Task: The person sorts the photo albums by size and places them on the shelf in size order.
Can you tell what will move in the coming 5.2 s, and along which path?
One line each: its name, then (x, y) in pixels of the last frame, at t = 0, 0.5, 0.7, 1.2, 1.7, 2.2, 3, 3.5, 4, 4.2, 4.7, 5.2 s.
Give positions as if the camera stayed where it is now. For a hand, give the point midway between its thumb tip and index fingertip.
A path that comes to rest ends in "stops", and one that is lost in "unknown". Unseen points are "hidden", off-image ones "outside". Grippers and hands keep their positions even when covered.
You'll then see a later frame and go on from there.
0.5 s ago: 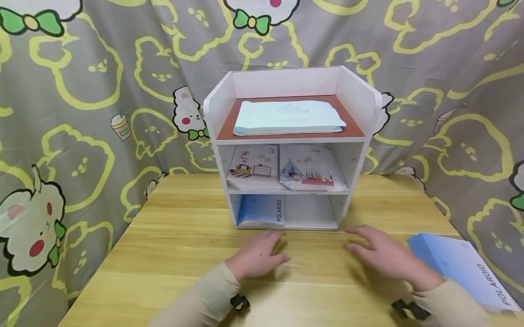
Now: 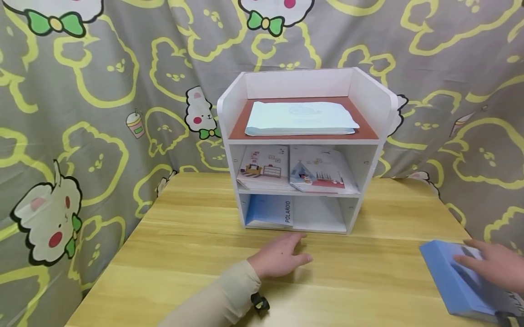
blue and white Polaroid photo album: (466, 279) (455, 279) (438, 277) (388, 275) (352, 264) (330, 260) (325, 257) (327, 240) (326, 218) (324, 216) (320, 218) hidden
left hand: (311, 246) (329, 248) (339, 252) (357, 270) (332, 255) (310, 252) (309, 253) (309, 240) (314, 230) (316, 232) (318, 261) unknown

